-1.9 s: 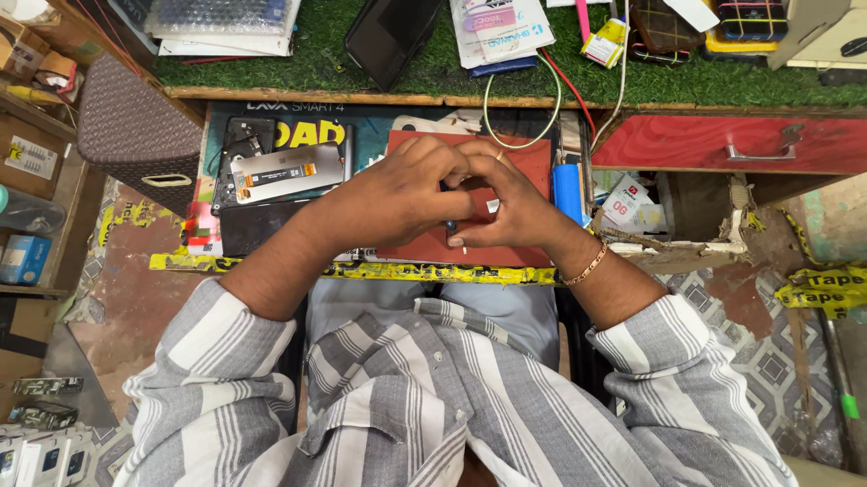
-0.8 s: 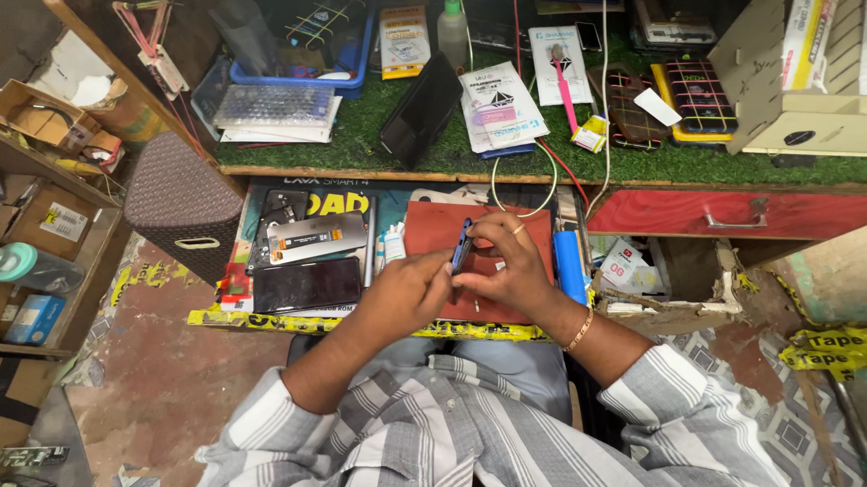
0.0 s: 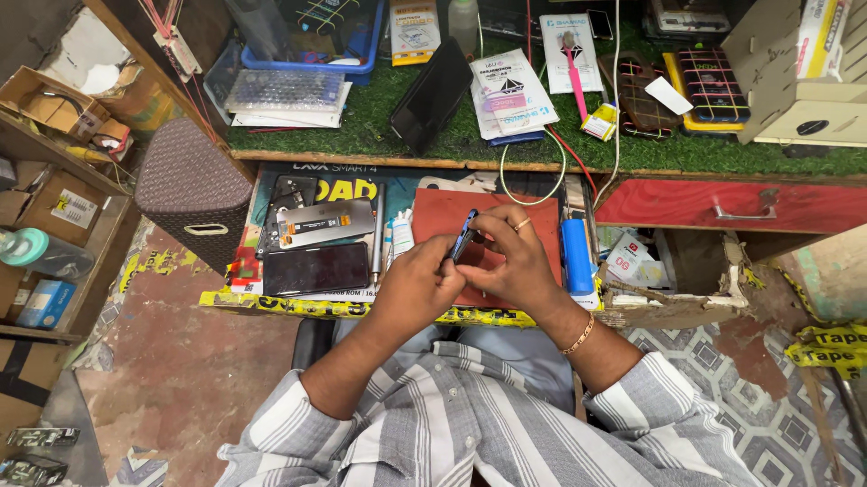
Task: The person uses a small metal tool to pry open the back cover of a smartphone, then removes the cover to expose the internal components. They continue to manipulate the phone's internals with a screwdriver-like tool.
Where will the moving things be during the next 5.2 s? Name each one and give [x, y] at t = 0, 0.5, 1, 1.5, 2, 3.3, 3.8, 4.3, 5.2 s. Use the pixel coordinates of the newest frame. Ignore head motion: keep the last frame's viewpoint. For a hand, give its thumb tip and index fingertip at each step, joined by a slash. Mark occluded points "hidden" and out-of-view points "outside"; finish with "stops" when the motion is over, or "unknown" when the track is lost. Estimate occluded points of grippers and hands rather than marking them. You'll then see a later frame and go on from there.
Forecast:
blue phone back cover: [462, 237] [475, 229] [471, 228] [473, 233] [483, 235] [492, 225] [492, 228] stops
smartphone body: [466, 238] [479, 231] [475, 229] [478, 235] [489, 236] [496, 227] [496, 229] [497, 228] [496, 239]
left hand: [453, 263]/[460, 245] [465, 265]/[463, 232] [464, 280]/[464, 246] [463, 286]/[465, 251] [463, 291]/[469, 248] [462, 279]/[471, 251] stops
right hand: [459, 270]/[473, 223] [466, 258]/[486, 215] [464, 264]/[482, 212] [466, 265]/[487, 209] [481, 247]/[506, 196] [501, 217]/[531, 178] [494, 226]/[524, 180] [499, 218]/[526, 180] [504, 219]/[516, 199]

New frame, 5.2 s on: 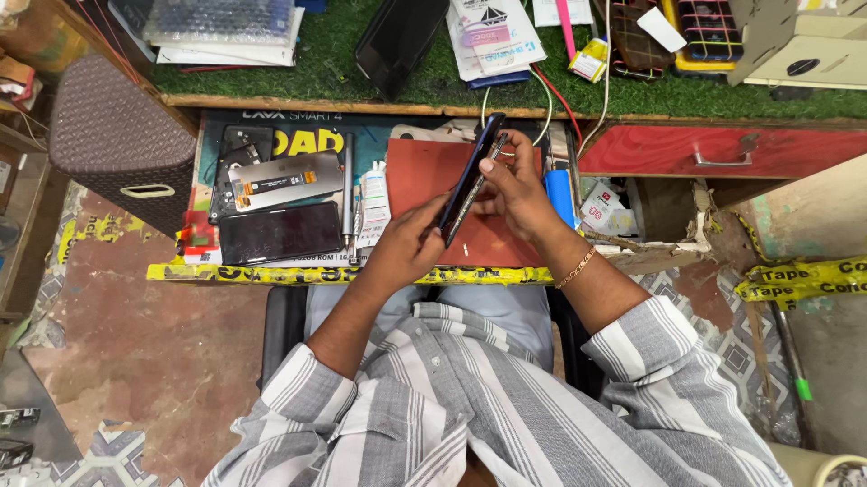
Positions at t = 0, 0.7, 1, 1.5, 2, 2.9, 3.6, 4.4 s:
blue phone back cover: [469, 176] [463, 193] [467, 190] [487, 233] [486, 195] [510, 162] stops
smartphone body: [477, 185] [471, 195] [473, 196] [502, 219] [490, 195] [511, 164] stops
left hand: [436, 232]/[447, 191] [449, 247]/[442, 180] [455, 247]/[458, 187] [439, 238]/[473, 192] [446, 220]/[436, 154] [455, 219]/[459, 187] [454, 195]/[452, 186] [451, 202]/[457, 195]
right hand: [485, 162]/[497, 138] [478, 198]/[478, 133] [478, 208]/[487, 136] [522, 171]/[466, 178] [485, 198]/[475, 174] [514, 162]/[516, 145] stops

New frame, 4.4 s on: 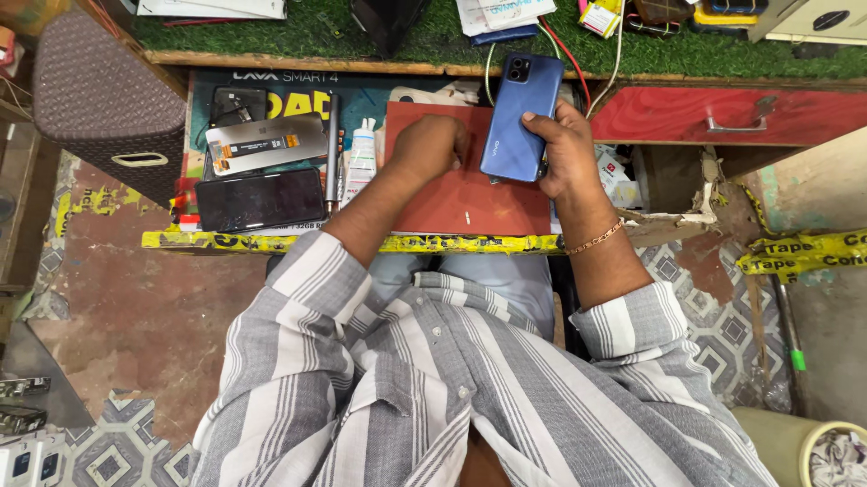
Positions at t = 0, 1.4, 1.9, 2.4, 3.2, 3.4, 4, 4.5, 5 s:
blue phone back cover: [522, 118] [537, 114] [569, 94] [582, 93] [519, 116] [475, 145] [444, 156] [434, 157] [407, 162]
smartphone body: [523, 120] [538, 117] [570, 97] [584, 96] [520, 119] [478, 147] [457, 157] [460, 163] [457, 170]
small flat metal pry tool: [494, 181] [494, 181] [494, 181] [510, 182] [508, 204] stops
left hand: [452, 164]/[458, 156] outside [497, 18]/[494, 15] [513, 188]/[509, 171] [481, 238]/[481, 234] [461, 183]/[429, 142] [469, 190]/[423, 146] [447, 180]/[427, 140] [401, 190]/[403, 156]
right hand: [527, 114]/[526, 100] [539, 113]/[541, 99] [569, 98]/[578, 87] [586, 94]/[593, 86] [523, 117]/[522, 99] [475, 145]/[476, 126] [463, 148]/[450, 149] [461, 160]/[459, 159] [474, 165]/[478, 167]

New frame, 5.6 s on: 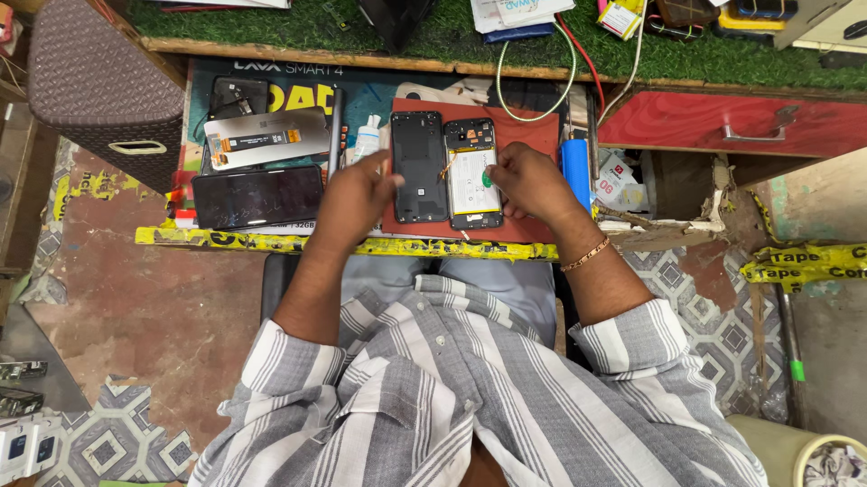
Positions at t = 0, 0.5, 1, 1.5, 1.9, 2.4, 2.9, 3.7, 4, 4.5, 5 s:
gray pen-style screwdriver: [335, 138] [342, 137] [318, 123] [479, 94] [501, 38] [492, 66] [475, 74] [479, 87] [480, 80] [483, 84] [488, 82]
left hand: [398, 181]/[395, 155] [349, 139]/[332, 127] [325, 117]/[314, 110] [483, 93]/[471, 74] [439, 131]/[442, 109] [434, 157]/[432, 126] [434, 156]/[432, 128] [437, 160]/[435, 129] [439, 155]/[438, 129] [441, 143]/[447, 126] [447, 138]/[447, 131]
right hand: [490, 171]/[500, 172] [486, 174]/[498, 148] [496, 159]/[503, 133] [473, 136]/[466, 99] [470, 66]/[485, 45] [464, 94]/[477, 76] [448, 103]/[461, 83] [454, 110]/[461, 98] [457, 106]/[463, 94] [458, 110]/[464, 97] [460, 105]/[469, 92]

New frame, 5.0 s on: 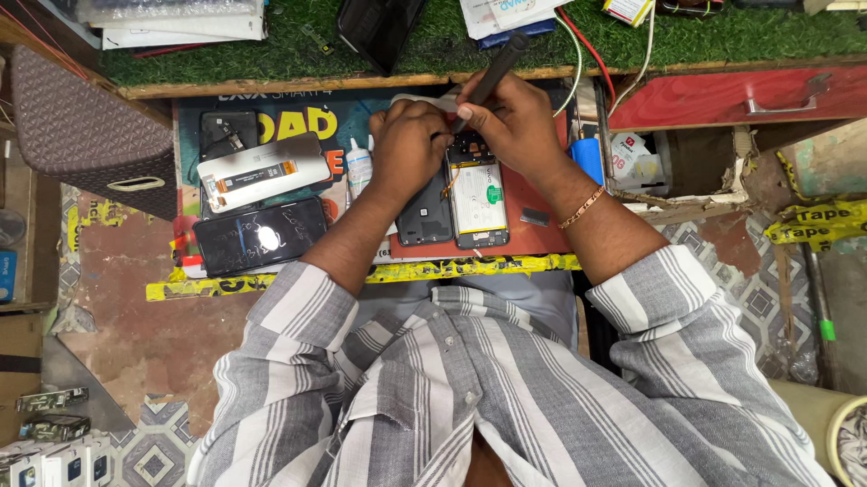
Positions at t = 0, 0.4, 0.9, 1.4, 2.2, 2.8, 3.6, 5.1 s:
gray pen-style screwdriver: [488, 84] [501, 71] [498, 74] [473, 86] [480, 80] [482, 86] [486, 84] [480, 80]
left hand: [449, 141]/[448, 134] [451, 140]/[447, 130] [448, 131]/[446, 123] [449, 144]/[454, 121] [425, 177]/[427, 172] [434, 149]/[437, 134] [440, 152]/[443, 132] [403, 146]/[424, 128]
right hand: [460, 110]/[468, 95] [471, 95]/[483, 85] [467, 101]/[478, 92] [450, 111]/[463, 96] [458, 105]/[470, 93] [459, 108]/[470, 99] stops

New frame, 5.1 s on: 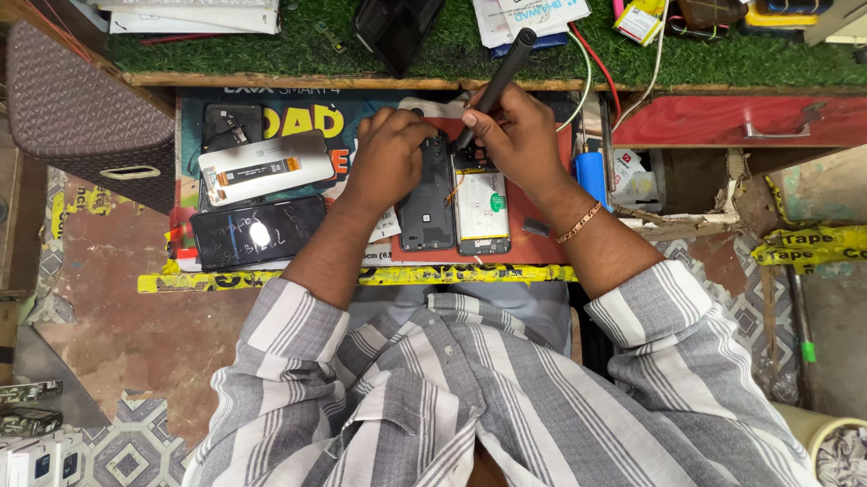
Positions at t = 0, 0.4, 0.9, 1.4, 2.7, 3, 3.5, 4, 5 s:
gray pen-style screwdriver: [493, 89] [488, 93] [471, 112] [470, 109] [483, 106] [480, 105] [485, 102] [477, 109] [474, 114]
right hand: [465, 116]/[477, 106] [463, 118]/[472, 109] [448, 136]/[461, 125] [452, 134]/[461, 121] [459, 129]/[467, 123] [455, 129]/[467, 118] [462, 132]/[471, 120] [453, 143]/[460, 132] [452, 140]/[462, 134]

